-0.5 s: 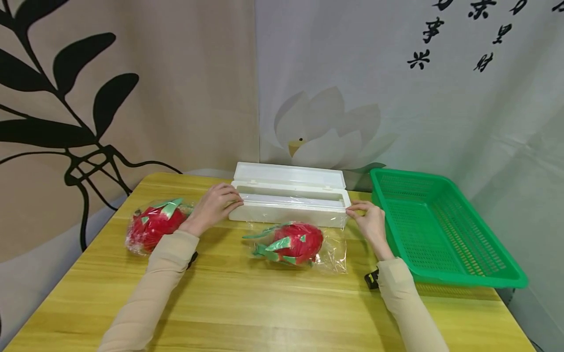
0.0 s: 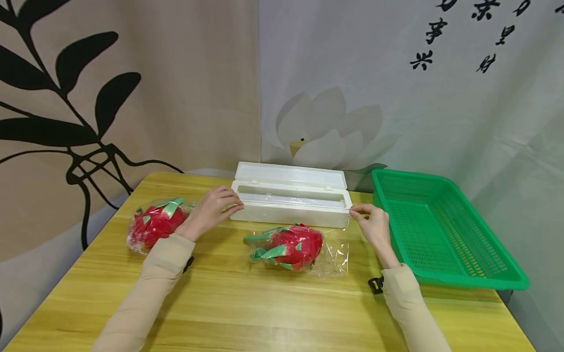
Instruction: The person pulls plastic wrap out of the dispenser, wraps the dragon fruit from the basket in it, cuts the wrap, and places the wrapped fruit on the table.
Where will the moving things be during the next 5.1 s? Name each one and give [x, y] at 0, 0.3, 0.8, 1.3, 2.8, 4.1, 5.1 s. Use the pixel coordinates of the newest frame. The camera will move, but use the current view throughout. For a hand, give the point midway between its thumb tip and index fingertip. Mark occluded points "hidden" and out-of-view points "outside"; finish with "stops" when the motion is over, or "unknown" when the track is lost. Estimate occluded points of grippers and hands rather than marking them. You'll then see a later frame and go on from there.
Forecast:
sheet of clear plastic wrap: [300, 229] [299, 231] [298, 238] [299, 247] [294, 247] [294, 252] [285, 248]
left hand: [237, 208] [235, 212] [232, 222] [230, 239] [254, 257] [257, 239] [254, 252]
right hand: [346, 210] [348, 213] [351, 227] [348, 252] [318, 250] [321, 246] [296, 242]

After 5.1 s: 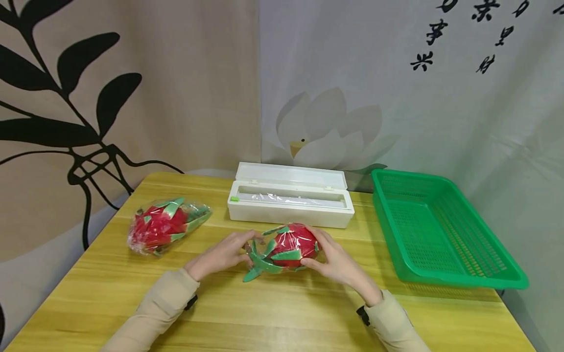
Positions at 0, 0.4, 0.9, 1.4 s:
left hand: [256, 252] [254, 255] [255, 247] [267, 246]

